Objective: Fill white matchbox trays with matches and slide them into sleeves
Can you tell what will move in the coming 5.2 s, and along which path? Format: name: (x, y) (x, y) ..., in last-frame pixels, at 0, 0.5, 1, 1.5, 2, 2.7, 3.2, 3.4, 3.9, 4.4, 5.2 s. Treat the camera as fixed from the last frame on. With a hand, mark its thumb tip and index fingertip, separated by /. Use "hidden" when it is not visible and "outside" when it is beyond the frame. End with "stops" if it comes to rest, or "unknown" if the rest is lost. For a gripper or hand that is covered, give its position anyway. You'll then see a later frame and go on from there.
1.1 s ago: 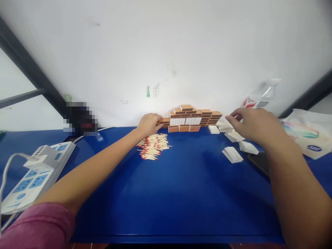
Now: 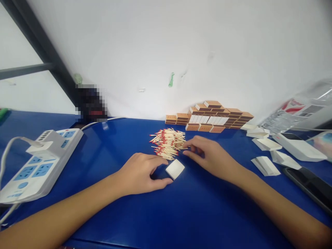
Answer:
small bunch of red-tipped matches: hidden (183, 148) (183, 147) (186, 151) (187, 153) (190, 157) (192, 160) (192, 159) (188, 155) (175, 172) (177, 177)
right hand: (185, 153)/(184, 153) (190, 147)/(193, 150) (185, 149)/(182, 146) (188, 153)/(188, 151) (189, 153)/(192, 154) (192, 158)/(196, 162) (196, 160)/(200, 166) (195, 160)/(199, 165) (193, 158)/(197, 162) (186, 167)/(184, 170) (177, 173)/(180, 172)

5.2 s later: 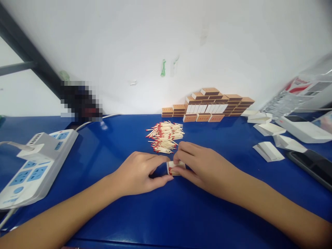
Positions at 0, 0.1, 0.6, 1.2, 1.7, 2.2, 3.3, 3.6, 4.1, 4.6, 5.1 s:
white matchbox tray: (176, 168) (176, 169) (170, 161) (170, 160) (169, 165) (174, 178) (169, 163) stops
single red-tipped match: hidden hidden (186, 159) (183, 146) (169, 163) hidden hidden hidden hidden hidden hidden
small bunch of red-tipped matches: hidden hidden hidden hidden hidden (163, 150) (178, 151) (173, 153) (170, 161) stops
left hand: (171, 176)/(170, 165) (171, 177)/(170, 165) (164, 168)/(165, 156) (165, 170)/(165, 159) (169, 176)/(163, 161) (170, 189)/(166, 175) (166, 170)/(164, 159) stops
right hand: (175, 167)/(178, 166) (175, 168)/(178, 169) (190, 156)/(188, 156) (185, 150)/(189, 151) (178, 160)/(181, 163) (164, 153)/(168, 152) (183, 149)/(188, 152) (177, 153)/(181, 155) (179, 160)/(180, 162) (176, 160)/(178, 164) (179, 160)/(181, 165)

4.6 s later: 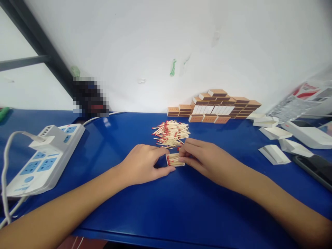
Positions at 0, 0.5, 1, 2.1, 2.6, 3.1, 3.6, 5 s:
small bunch of red-tipped matches: hidden hidden (184, 150) (184, 150) (184, 150) (183, 149) (182, 149) (176, 160)
right hand: (183, 157)/(184, 161) (185, 158)/(187, 162) (191, 150)/(190, 154) (185, 155)/(183, 160) (192, 147)/(192, 147) (187, 149)/(192, 152) (184, 149)/(189, 150) (184, 158)/(186, 161)

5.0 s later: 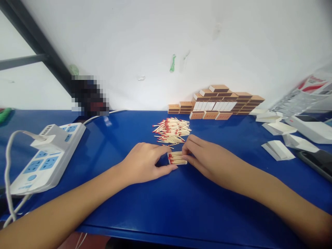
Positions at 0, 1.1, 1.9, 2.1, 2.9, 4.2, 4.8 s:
white matchbox tray: (177, 158) (179, 164) (179, 162) (178, 161) (178, 157) (182, 164) (181, 164)
left hand: (175, 166)/(171, 155) (176, 171)/(171, 164) (177, 170)/(171, 161) (177, 169)/(171, 160) (176, 166)/(173, 152) (178, 174)/(175, 160) (177, 172)/(174, 159)
right hand: (185, 155)/(187, 159) (177, 165)/(179, 167) (183, 160)/(187, 165) (183, 159)/(185, 163) (188, 144)/(189, 144) (188, 144)/(193, 147) (189, 144)/(193, 146)

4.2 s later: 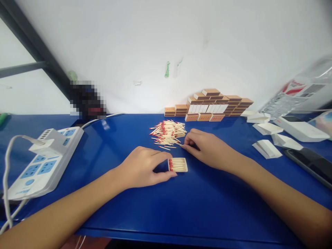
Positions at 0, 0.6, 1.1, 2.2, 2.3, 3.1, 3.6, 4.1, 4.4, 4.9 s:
small bunch of red-tipped matches: hidden hidden hidden hidden hidden (180, 146) (183, 150) (183, 150) (182, 149) (187, 153)
right hand: (184, 145)/(189, 148) (184, 145)/(188, 147) (180, 140)/(183, 142) (178, 140)/(181, 143) (181, 139)/(184, 143) (179, 145)/(181, 147) (185, 139)/(187, 141) (185, 146)/(192, 147) (181, 150)/(193, 153) (187, 144)/(194, 149)

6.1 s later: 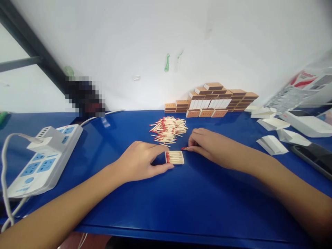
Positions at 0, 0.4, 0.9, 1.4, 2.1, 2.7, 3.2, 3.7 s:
white matchbox tray: (175, 158) (174, 157) (174, 157) (175, 157) (174, 158) (179, 167) (179, 166) (172, 154)
small bunch of red-tipped matches: (186, 149) (184, 147) (173, 154) (174, 155) (173, 156) hidden hidden hidden
a few red-tipped matches: hidden hidden hidden hidden hidden (166, 146) (170, 145) (174, 144)
left hand: (171, 166)/(169, 154) (171, 165)/(169, 153) (172, 165)/(168, 155) (173, 165)/(168, 155) (172, 166)/(168, 155) (177, 176)/(171, 165) (175, 175)/(171, 163) (170, 162)/(166, 151)
right hand: (188, 147)/(193, 151) (186, 146)/(192, 151) (177, 157)/(179, 160) (180, 157)/(182, 159) (179, 154)/(178, 159) (171, 146)/(175, 149) (174, 144)/(179, 148) (182, 142)/(184, 145)

